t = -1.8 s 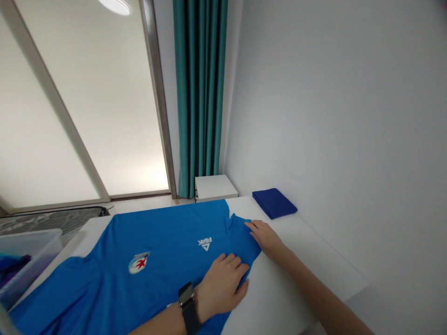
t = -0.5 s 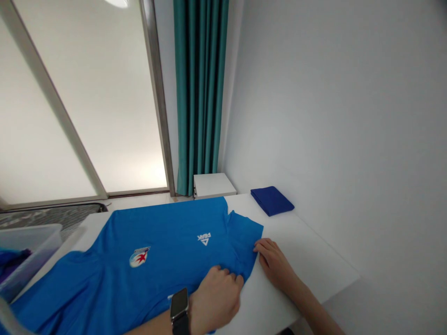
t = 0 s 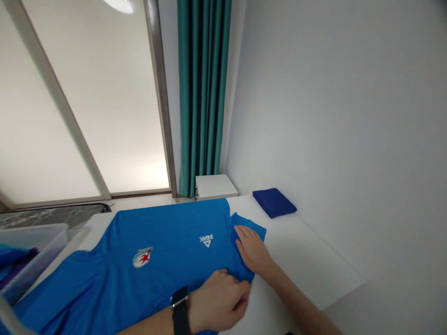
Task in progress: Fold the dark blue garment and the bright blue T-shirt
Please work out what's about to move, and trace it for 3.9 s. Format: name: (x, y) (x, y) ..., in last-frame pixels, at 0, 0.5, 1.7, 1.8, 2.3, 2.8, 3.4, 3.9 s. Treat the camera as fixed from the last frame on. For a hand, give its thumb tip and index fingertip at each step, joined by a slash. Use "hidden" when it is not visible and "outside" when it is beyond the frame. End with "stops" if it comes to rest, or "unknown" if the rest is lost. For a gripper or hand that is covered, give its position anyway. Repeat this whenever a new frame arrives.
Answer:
left hand: (243, 302)/(244, 304) (222, 218)/(225, 218) (231, 220)/(231, 220) (232, 220)/(231, 220) (230, 217)/(230, 219) (228, 218)/(229, 219) (225, 216)/(228, 217) (224, 218)/(220, 220)
right hand: (238, 239)/(233, 227) (232, 243)/(231, 227) (238, 217)/(234, 214) (238, 217)/(236, 216) (242, 216)/(242, 219) (245, 213)/(245, 216) (238, 217)/(236, 221) (231, 217)/(225, 216)

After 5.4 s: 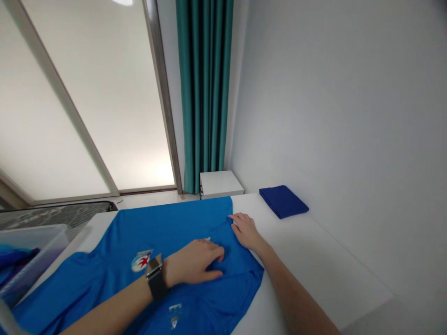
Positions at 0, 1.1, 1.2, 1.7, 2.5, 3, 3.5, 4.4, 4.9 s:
left hand: (222, 273)/(221, 265) (193, 255)/(196, 257) (192, 256)/(196, 258) (191, 260)/(194, 263) (193, 267)/(200, 264) (193, 267)/(201, 264) (193, 267)/(207, 260) (196, 254)/(204, 247) (228, 223)/(227, 219)
right hand: (233, 224)/(227, 216) (252, 278)/(240, 249) (255, 281)/(241, 256) (259, 288)/(252, 288) (240, 239)/(234, 240) (229, 221)/(225, 222) (230, 217)/(235, 224) (235, 218)/(236, 221) (239, 219)/(236, 221)

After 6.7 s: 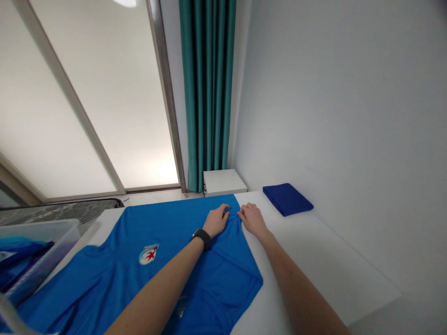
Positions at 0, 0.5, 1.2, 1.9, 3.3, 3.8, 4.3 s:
left hand: (228, 212)/(230, 208) (228, 212)/(230, 207) (208, 247)/(210, 248) (202, 241)/(205, 241) (201, 240)/(204, 241) (201, 239)/(204, 241) (203, 243)/(212, 235)
right hand: (239, 212)/(240, 213) (241, 227)/(235, 215) (244, 235)/(239, 225) (241, 275)/(232, 248) (224, 246)/(226, 227) (248, 230)/(244, 220) (245, 219)/(239, 214)

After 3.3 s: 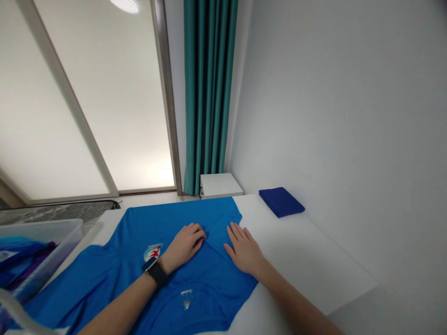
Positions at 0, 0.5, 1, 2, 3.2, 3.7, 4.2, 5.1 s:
left hand: (202, 239)/(205, 240) (203, 238)/(206, 240) (206, 241)/(213, 234) (205, 243)/(213, 238) (207, 243)/(215, 235) (226, 244)/(233, 228) (241, 238)/(240, 224) (232, 220)/(233, 212)
right hand: (224, 244)/(226, 227) (246, 230)/(242, 221) (244, 220)/(238, 215) (230, 219)/(230, 209) (236, 246)/(233, 232) (246, 264)/(238, 244) (249, 277)/(242, 254) (249, 278)/(241, 254)

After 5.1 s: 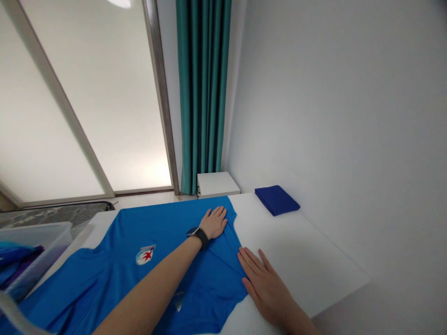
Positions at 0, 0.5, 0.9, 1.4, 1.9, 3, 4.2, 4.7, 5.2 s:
left hand: (227, 220)/(228, 211) (223, 215)/(225, 211) (224, 217)/(226, 211) (225, 217)/(226, 211) (222, 214)/(222, 215) (211, 227)/(208, 230) (201, 237)/(201, 242) stops
right hand: (243, 279)/(235, 254) (246, 236)/(237, 231) (235, 213)/(233, 214) (233, 215)/(234, 216) (236, 213)/(235, 213) (236, 229)/(233, 217) (222, 215)/(219, 217) (218, 214)/(217, 215) (235, 211)/(231, 209)

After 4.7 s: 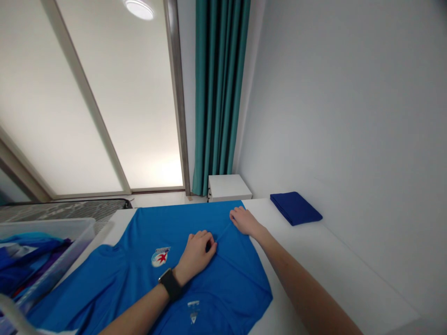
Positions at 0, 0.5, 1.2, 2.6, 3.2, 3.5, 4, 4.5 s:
left hand: (215, 242)/(213, 248) (214, 243)/(214, 247) (215, 243)/(222, 237) (243, 242)/(245, 227) (233, 243)/(235, 227) (232, 240)/(234, 225) (239, 239)/(244, 225) (243, 237)/(245, 222)
right hand: (232, 219)/(231, 220) (250, 217)/(245, 214) (249, 230)/(244, 219) (249, 241)/(240, 226) (242, 240)/(241, 225) (259, 229)/(254, 219) (249, 236)/(242, 226) (256, 231)/(251, 221)

